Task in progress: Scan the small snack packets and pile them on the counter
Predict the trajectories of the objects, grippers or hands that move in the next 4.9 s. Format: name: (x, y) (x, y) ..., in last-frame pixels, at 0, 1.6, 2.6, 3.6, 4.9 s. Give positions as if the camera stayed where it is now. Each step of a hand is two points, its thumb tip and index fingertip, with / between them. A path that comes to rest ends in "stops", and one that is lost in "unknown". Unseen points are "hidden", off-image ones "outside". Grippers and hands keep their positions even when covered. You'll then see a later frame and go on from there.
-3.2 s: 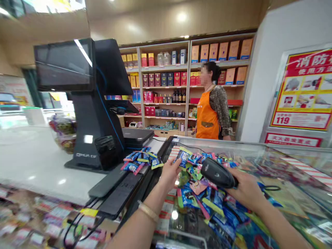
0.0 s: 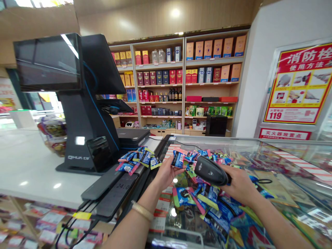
blue snack packet with pink ends: hidden (187, 196) (181, 160) hidden hidden
left hand: (174, 155)/(180, 158) (182, 209)/(186, 188) (175, 156)/(185, 163) (148, 152)/(151, 148) (177, 174)/(183, 166)
right hand: (218, 179)/(212, 172) (222, 174)/(217, 166) (221, 177)/(215, 170) (222, 176)/(217, 167) (221, 175)/(218, 166)

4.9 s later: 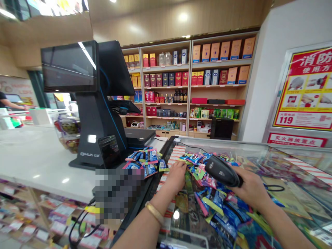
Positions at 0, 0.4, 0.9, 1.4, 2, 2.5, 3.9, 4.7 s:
left hand: (182, 175)/(188, 168) (183, 161)/(181, 155) (186, 166)/(183, 154) (184, 161)/(179, 153) (149, 150)/(148, 147) (178, 161)/(178, 154) (180, 166)/(178, 162) (187, 161)/(180, 158)
right hand: (228, 179)/(225, 169) (229, 179)/(224, 169) (228, 183)/(219, 173) (230, 181)/(222, 173) (230, 181)/(223, 172) (229, 181)/(222, 172) (226, 182)/(219, 172) (225, 182)/(219, 173)

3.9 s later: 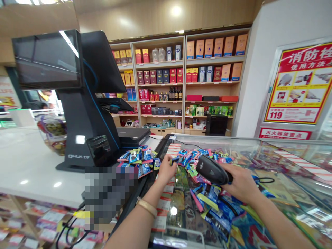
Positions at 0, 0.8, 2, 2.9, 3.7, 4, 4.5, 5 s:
blue snack packet with yellow-green ends: (175, 160) (178, 155) (142, 177) stops
left hand: (176, 164)/(173, 160) (182, 159)/(174, 155) (156, 149)/(156, 147) (192, 176)/(201, 162) (176, 154)/(180, 155) (177, 155)/(182, 155) (167, 151)/(173, 152) (148, 151)/(152, 145)

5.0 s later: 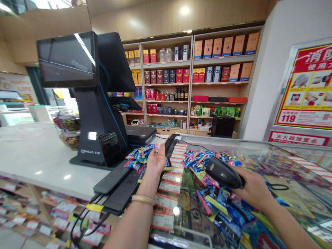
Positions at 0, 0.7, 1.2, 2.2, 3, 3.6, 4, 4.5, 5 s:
black handheld barcode scanner: (224, 172) (225, 169) (228, 165) (221, 176) (223, 174) (223, 174) (225, 171) (223, 171) (222, 171)
blue snack packet with green ends: hidden hidden (209, 183) (181, 159) hidden hidden hidden hidden hidden
left hand: (155, 149)/(159, 144) (213, 200)/(213, 177) (212, 189)/(218, 183) (180, 154)/(182, 156) (167, 152)/(167, 148) (156, 149)/(157, 146) (172, 152)/(170, 147) (191, 169)/(193, 158) (191, 170)/(192, 160)
right hand: (231, 180)/(225, 172) (232, 177)/(226, 167) (235, 175)/(230, 163) (228, 185)/(219, 177) (231, 182)/(222, 173) (232, 182)/(223, 172) (233, 179)/(226, 168) stops

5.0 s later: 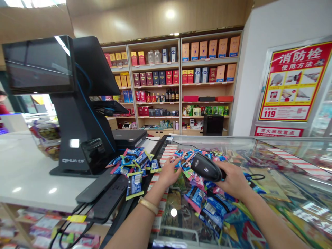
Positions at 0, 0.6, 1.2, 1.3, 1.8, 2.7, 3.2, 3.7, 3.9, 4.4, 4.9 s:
black handheld barcode scanner: (207, 168) (207, 169) (206, 169) (206, 169) (207, 169) (213, 162) (213, 162) (207, 169) stops
blue snack packet with pink ends: (178, 163) (169, 154) (173, 155) (172, 155) hidden hidden hidden hidden hidden hidden hidden
blue snack packet with pink ends: hidden hidden hidden hidden hidden hidden (182, 161) (175, 156) (176, 156) (165, 150) hidden
left hand: (180, 170)/(181, 160) (174, 159)/(168, 151) (174, 158)/(169, 149) (173, 157)/(170, 150) (143, 150)/(145, 146) (206, 197)/(211, 181) (188, 169)/(184, 158) (180, 162)/(176, 151) (181, 164)/(177, 152) (169, 155)/(168, 153) (143, 148)/(145, 144)
right hand: (214, 175)/(208, 165) (214, 176)/(207, 167) (213, 177)/(207, 168) (214, 176)/(207, 167) (215, 176)/(208, 168) (218, 170)/(215, 160) (218, 170)/(216, 160) (214, 176)/(208, 168) stops

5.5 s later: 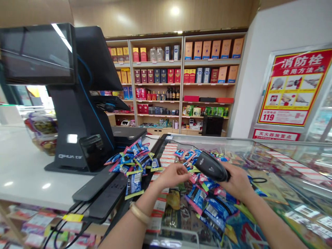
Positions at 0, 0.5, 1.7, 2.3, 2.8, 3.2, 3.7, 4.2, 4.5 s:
blue snack packet with pink ends: (196, 198) (200, 197) (171, 153) (157, 151) (158, 158) (159, 163) (165, 166) (165, 166) hidden
blue snack packet with pink ends: hidden hidden hidden hidden hidden hidden (192, 178) (190, 174) (179, 169)
left hand: (191, 174)/(187, 176) (202, 207)/(195, 194) (176, 158)/(169, 154) (163, 154)/(161, 152) unknown

